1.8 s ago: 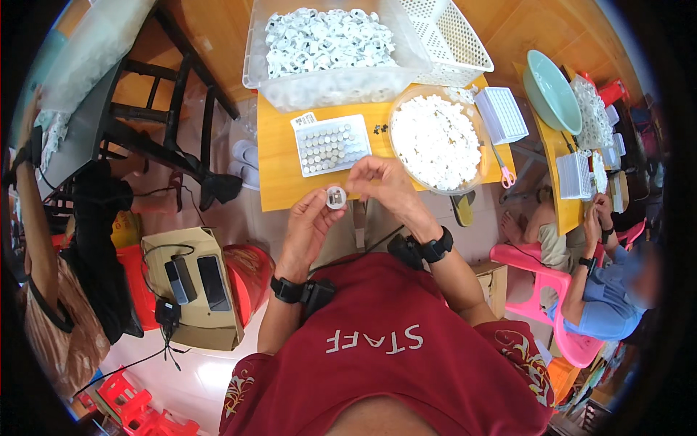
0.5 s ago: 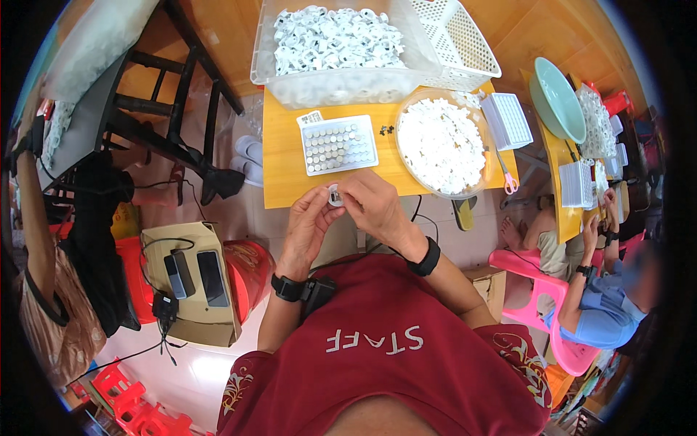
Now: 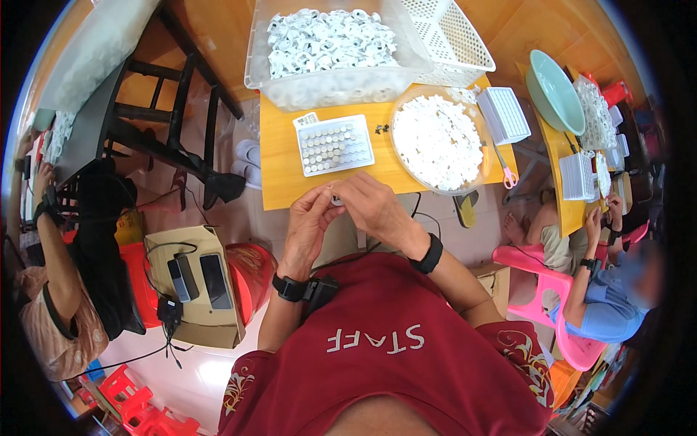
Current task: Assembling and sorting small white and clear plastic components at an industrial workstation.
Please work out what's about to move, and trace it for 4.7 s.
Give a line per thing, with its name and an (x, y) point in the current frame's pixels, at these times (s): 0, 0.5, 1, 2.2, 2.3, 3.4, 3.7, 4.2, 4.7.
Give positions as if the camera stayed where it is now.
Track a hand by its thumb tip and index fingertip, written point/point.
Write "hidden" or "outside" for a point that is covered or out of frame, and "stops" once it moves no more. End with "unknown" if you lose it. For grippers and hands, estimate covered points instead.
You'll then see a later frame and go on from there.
round white plastic light housing: (337, 197) (343, 202) (361, 197) (369, 192) (368, 192) (364, 196) stops
small white plastic cap: hidden hidden hidden hidden hidden (424, 155) (426, 155) (421, 154) (368, 192)
silver button cell battery: (343, 196) (351, 197) (359, 198) (371, 193) (369, 192) (365, 196) (366, 197) (366, 197) hidden
left hand: (324, 190)/(336, 183) (334, 191)/(344, 185) (352, 193)/(361, 185) (358, 189)/(368, 182) (357, 188)/(368, 181) (351, 190)/(364, 185) stops
right hand: (349, 201)/(338, 189) (354, 205)/(345, 194) (365, 196)/(372, 189) (408, 170)/(408, 161) (422, 160)/(420, 150) (426, 161)/(426, 151) (427, 157)/(427, 153) (429, 161)/(427, 152) (374, 195)/(374, 186)

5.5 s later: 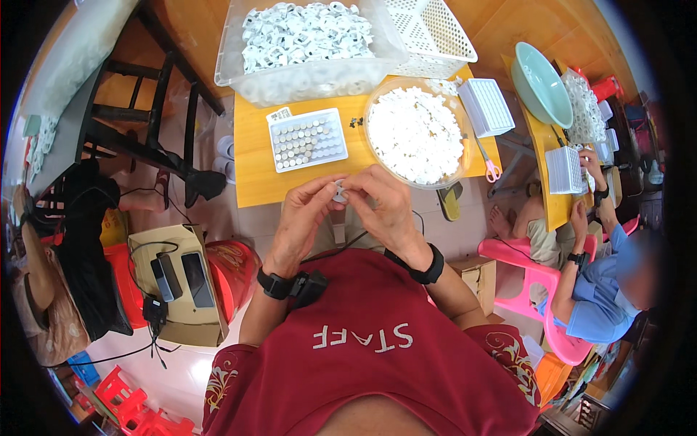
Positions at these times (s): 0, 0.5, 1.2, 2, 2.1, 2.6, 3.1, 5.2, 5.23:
left hand: (329, 184)/(344, 176) (335, 185)/(347, 176) (343, 189)/(350, 176) (339, 195)/(338, 168) (336, 196)/(338, 169) (338, 201)/(345, 174) (342, 198)/(348, 176) (330, 190)/(327, 177) (331, 190)/(328, 178)

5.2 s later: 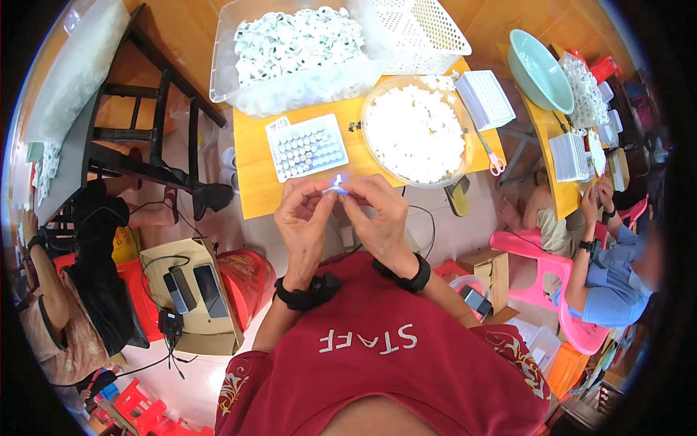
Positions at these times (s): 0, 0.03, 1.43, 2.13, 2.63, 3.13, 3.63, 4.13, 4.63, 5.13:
round white plastic light housing: (337, 187) (336, 187) (329, 182) (316, 178) (314, 189) hidden hidden hidden hidden hidden
round white plastic light housing: hidden hidden hidden hidden hidden hidden hidden (315, 51) (319, 183) (300, 188)
left hand: (332, 196)/(328, 184) (332, 196)/(328, 185) (331, 201)/(331, 189) (314, 190)/(306, 177) (311, 191)/(307, 182) unknown
right hand: (346, 194)/(346, 185) (346, 194)/(346, 185) (339, 191)/(336, 169) (329, 185)/(326, 172) (332, 188)/(327, 176) (403, 28)/(393, 20) (318, 73)/(305, 61) (317, 62)/(308, 46) (330, 192)/(311, 164) (332, 140)/(331, 134)

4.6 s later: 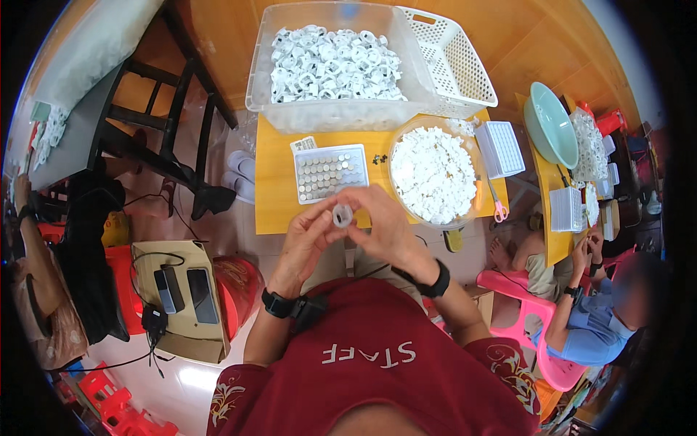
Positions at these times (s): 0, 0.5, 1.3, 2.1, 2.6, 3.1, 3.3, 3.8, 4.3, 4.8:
round white plastic light housing: (342, 215) (320, 215) (330, 214) (337, 223) (324, 219) (321, 217) (321, 217) (325, 219) (328, 223) (334, 225)
silver button cell battery: hidden (349, 165) (331, 214) (337, 226) (324, 220) (321, 219) (322, 219) hidden hidden hidden
silver button cell battery: hidden hidden hidden hidden hidden hidden (333, 189) (328, 218) (328, 223) (339, 221)
left hand: (323, 210)/(337, 193) (304, 213)/(320, 203) (316, 211)/(328, 199) (323, 219)/(332, 211) (308, 215)/(318, 209) (305, 214)/(317, 207) (306, 215)/(317, 208) (311, 216)/(320, 207) (315, 217)/(325, 210) (324, 216)/(335, 211)
right hand: (352, 226)/(340, 197) (354, 170)/(354, 165) (341, 215)/(337, 209) (340, 220)/(343, 211) (356, 165)/(353, 158) (356, 160)/(356, 156) (343, 192)/(342, 189) (336, 221)/(336, 213) (338, 223)/(337, 217) (345, 224)/(344, 219)

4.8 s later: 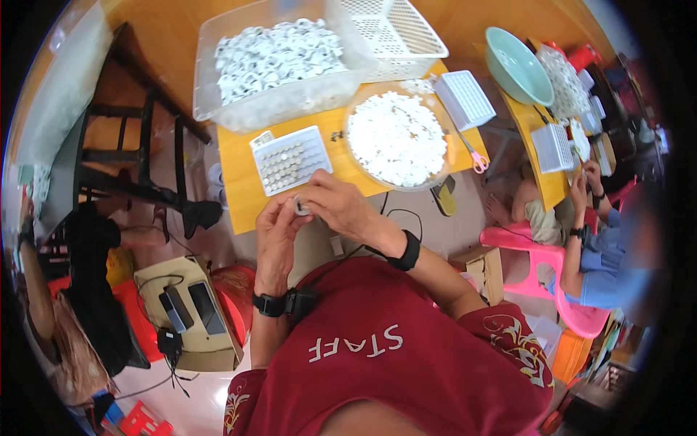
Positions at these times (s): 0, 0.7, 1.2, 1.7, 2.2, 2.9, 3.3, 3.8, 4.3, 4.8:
round white plastic light housing: (302, 206) (321, 200) (313, 202) (316, 205) (316, 206) (325, 206) stops
small white plastic cap: hidden hidden hidden (406, 152) (398, 143) (325, 209) (327, 209) (330, 209) (327, 200) (326, 202)
silver button cell battery: (307, 202) (323, 198) (315, 200) (318, 203) (317, 204) hidden hidden hidden hidden hidden
left hand: (290, 200)/(302, 192) (304, 197)/(315, 191) (297, 198)/(308, 193) (301, 200)/(311, 195) (301, 202)/(312, 197) (311, 201)/(322, 192) (312, 202)/(324, 192) (320, 203)/(329, 193) stops
right hand: (311, 202)/(310, 198) (347, 186)/(348, 180) (408, 171)/(406, 162) (409, 156)/(408, 153) (403, 146)/(395, 139) (336, 205)/(327, 197) (339, 203)/(332, 197) (342, 203)/(338, 200) (336, 203)/(335, 196) (332, 202)/(332, 197)

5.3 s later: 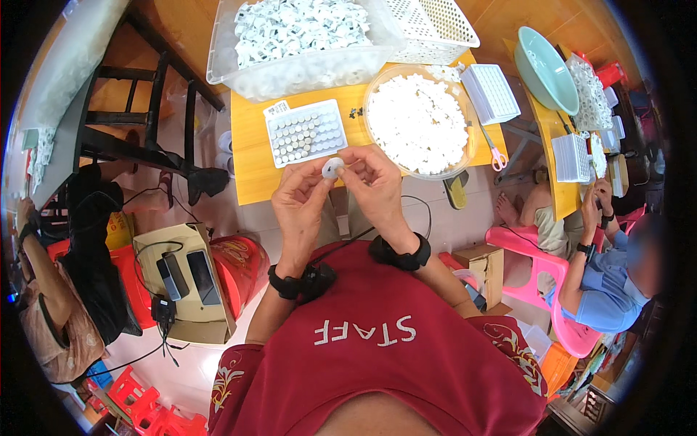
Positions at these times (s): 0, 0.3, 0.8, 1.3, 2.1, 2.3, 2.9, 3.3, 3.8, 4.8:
left hand: (334, 181)/(327, 159) (327, 182)/(327, 162) (328, 187)/(330, 165) (327, 184)/(328, 166) (331, 184)/(327, 175) (335, 180)/(331, 171) (270, 173)/(254, 157) (269, 180)/(256, 164) (268, 175)/(257, 158) (298, 155)/(296, 137)
right hand: (340, 170)/(341, 157) (337, 174)/(337, 159) (334, 174)/(337, 163) (336, 177)/(337, 162) (343, 179)/(342, 169) (344, 177)/(343, 166) (438, 28)/(440, 18) (326, 30)/(316, 26) (323, 30)/(319, 29) (319, 144)/(310, 139)

